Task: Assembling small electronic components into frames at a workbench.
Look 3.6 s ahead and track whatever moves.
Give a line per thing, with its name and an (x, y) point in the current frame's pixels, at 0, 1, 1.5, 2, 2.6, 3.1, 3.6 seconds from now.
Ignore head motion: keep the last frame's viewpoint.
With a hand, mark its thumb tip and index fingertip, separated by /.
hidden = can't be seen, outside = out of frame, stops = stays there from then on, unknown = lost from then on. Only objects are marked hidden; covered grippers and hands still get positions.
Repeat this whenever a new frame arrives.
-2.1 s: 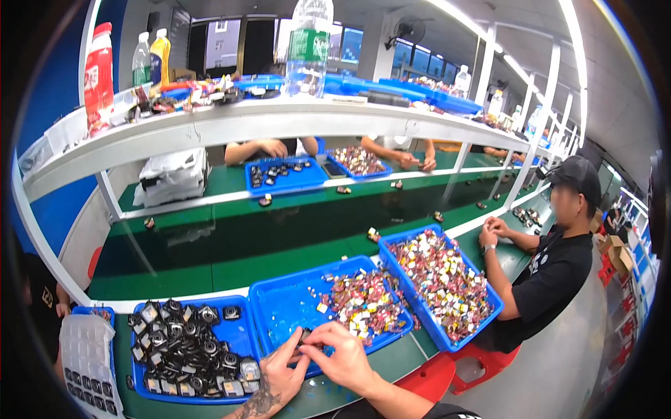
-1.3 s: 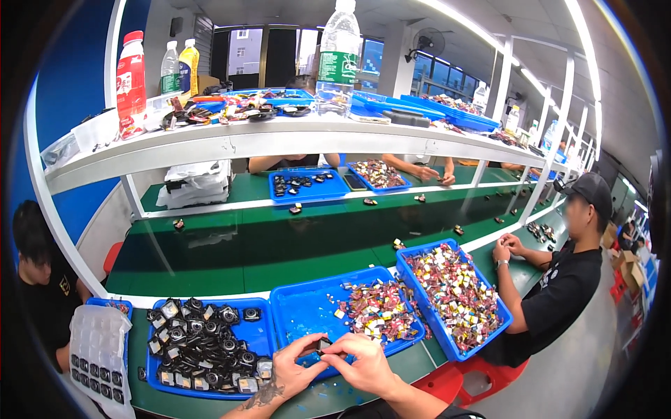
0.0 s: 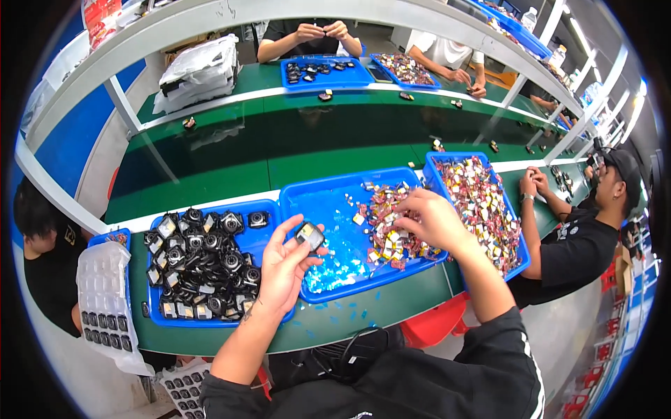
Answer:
black plastic watch frame: (309, 236) (329, 254) (336, 258) (326, 254) (334, 261) (340, 247) (345, 252)
red circuit board with yellow battery: (398, 217) (359, 272) (355, 271) (346, 263) (354, 268) (346, 264) (350, 273)
left hand: (310, 243)/(302, 217) (355, 277)/(355, 262) (354, 281)/(354, 271) (344, 272)/(346, 270) (345, 269)/(355, 262) (335, 262)/(338, 233) (342, 270)/(346, 241)
right hand: (400, 222)/(402, 212) (361, 267)/(362, 259) (356, 269)/(358, 263) (350, 260)/(354, 258) (356, 268)/(355, 258) (346, 263)/(343, 254) (352, 263)/(350, 258)

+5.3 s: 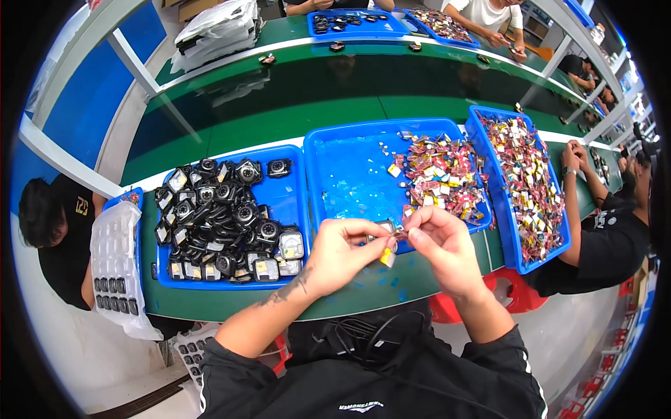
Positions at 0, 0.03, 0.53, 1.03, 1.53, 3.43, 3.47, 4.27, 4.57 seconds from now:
black plastic watch frame: (384, 229) (385, 229) (385, 213) (386, 225) (399, 224) (371, 105) stops
red circuit board with yellow battery: (394, 243) (393, 243) (392, 231) (391, 237) (437, 242) (361, 100) stops
left hand: (386, 242)/(388, 235) (386, 242)/(390, 237) (387, 241)/(394, 216) (388, 240)/(396, 214) (358, 232)/(351, 198) (353, 195)/(352, 185) (352, 194)/(350, 185) (375, 227)/(375, 214) (372, 221)/(374, 211)
right hand: (406, 236)/(403, 232) (407, 238)/(404, 232) (400, 230)/(415, 219) (400, 229)/(415, 207) (372, 230)/(379, 204) (416, 160)/(419, 158) (417, 159)/(419, 158) (391, 213)/(390, 217) (380, 200)/(378, 191)

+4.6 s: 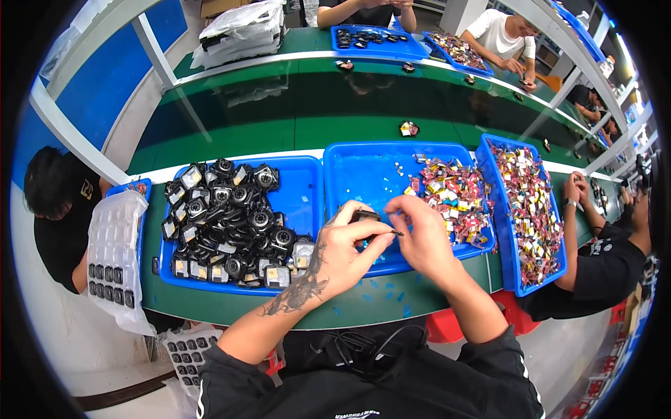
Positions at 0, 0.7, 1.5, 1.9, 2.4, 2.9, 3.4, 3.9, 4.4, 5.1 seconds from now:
black plastic watch frame: (366, 219) (377, 211) (388, 215) (385, 215) (381, 229) (385, 225) (386, 227) (389, 223) (383, 224) (388, 125)
red circuit board with yellow battery: (396, 233) (378, 240) (388, 240) (388, 242) (397, 251) (401, 249) (400, 231) (399, 235) (393, 226) (388, 122)
left hand: (384, 238)/(387, 229) (375, 229)/(377, 195) (381, 236)/(388, 201) (377, 224)/(380, 190) (382, 247)/(397, 230) (387, 249)/(394, 232) (392, 245)/(395, 229) (392, 250)/(398, 225) (388, 239)/(368, 193) (416, 288)/(439, 298)
right hand: (393, 219)/(391, 210) (389, 226)/(385, 213) (390, 229)/(396, 224) (390, 245)/(407, 228) (410, 249)/(405, 234) (412, 242)/(409, 235) (405, 244)/(415, 224) (405, 246)/(420, 223) (393, 237)/(400, 211) (270, 173)/(253, 149)

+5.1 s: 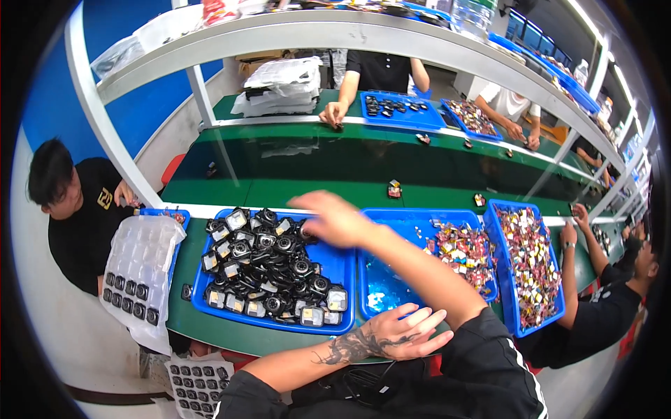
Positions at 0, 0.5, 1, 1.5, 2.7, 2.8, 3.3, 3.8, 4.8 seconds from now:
black plastic watch frame: hidden (313, 247) (328, 243) (402, 266) (395, 253) (400, 256) (391, 251) (401, 245) (406, 246)
left hand: (430, 327)/(450, 332) (425, 324)/(447, 319) (382, 286)/(375, 269) (336, 249)/(366, 251) (400, 291)/(399, 282) (403, 296)/(403, 287) (392, 281)/(393, 280) (390, 272)/(393, 254) (392, 279)/(399, 260)
right hand: (308, 225)/(295, 203) (331, 256)/(317, 237) (325, 256)/(321, 240) (376, 290)/(377, 271) (406, 282)/(407, 283) (407, 278)/(407, 285) (402, 282)/(402, 271) (401, 271)/(397, 263) (401, 276)/(409, 276)

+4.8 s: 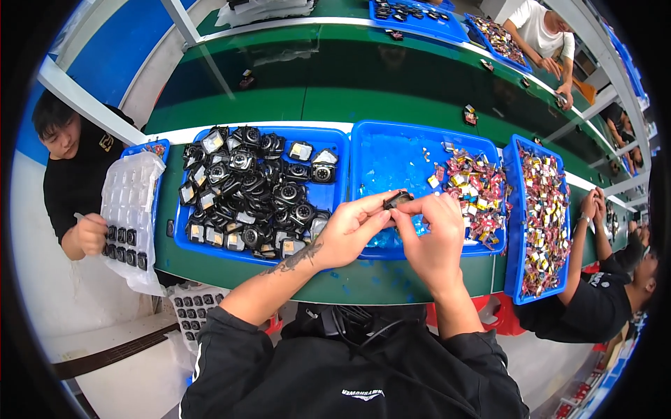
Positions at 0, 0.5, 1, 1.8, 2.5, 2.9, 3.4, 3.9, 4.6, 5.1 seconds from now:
black plastic watch frame: (397, 200) (413, 198) (406, 210) (399, 203) (413, 106) (454, 108) stops
red circuit board with yellow battery: (394, 217) (419, 221) (415, 231) (401, 223) (412, 104) (455, 107) stops
black plastic watch frame: hidden hidden hidden hidden hidden (296, 180) (367, 189) (386, 196) (370, 197) (386, 191)
red circuit board with yellow battery: hidden hidden hidden hidden hidden hidden (434, 179) (411, 216) (394, 214) (399, 221)
left hand: (387, 215)/(399, 190) (382, 206)/(394, 173) (390, 225)/(402, 216) (391, 224)/(402, 201) (295, 214)/(302, 190) (291, 172)/(298, 157) (379, 196)/(385, 179) (407, 231)/(407, 215) (392, 220)/(392, 212) (384, 207)/(390, 174)
right hand: (399, 212)/(408, 215) (409, 226)/(414, 219) (407, 229)/(409, 222) (402, 219)/(419, 213) (414, 110)/(421, 96) (440, 138)/(442, 134) (438, 200)/(438, 184) (415, 219)/(417, 211) (404, 215)/(403, 203) (405, 215)/(403, 199)

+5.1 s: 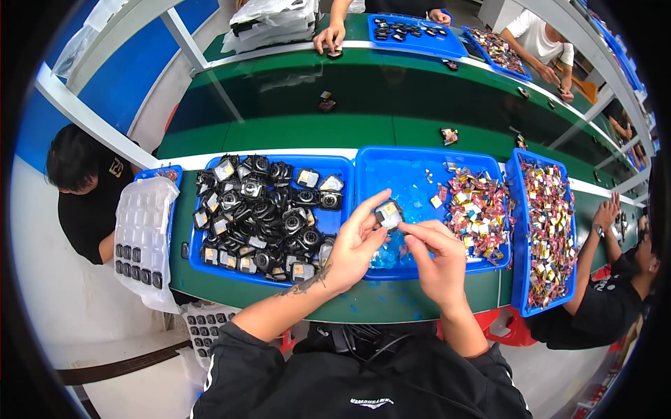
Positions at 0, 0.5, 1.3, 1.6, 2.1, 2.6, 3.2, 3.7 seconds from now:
black plastic watch frame: (388, 215) (398, 222) (398, 225) (403, 228) (392, 231) (392, 237) (401, 231) (402, 239)
red circuit board with yellow battery: (402, 243) (398, 247) (398, 253) (400, 256) (406, 251) (404, 261) (407, 249) (402, 254)
left hand: (387, 230)/(392, 197) (392, 240)/(399, 212) (391, 244)/(400, 215) (390, 240)/(398, 208) (391, 247)/(404, 233) (391, 256)/(398, 246) (396, 254)/(406, 230) (395, 253)/(406, 231)
right hand: (407, 237)/(404, 221) (400, 233)/(402, 227) (399, 238)/(403, 234) (400, 245)/(415, 237) (416, 246)/(418, 240) (416, 249)/(421, 250) (409, 247)/(422, 233) (409, 251)/(425, 228)

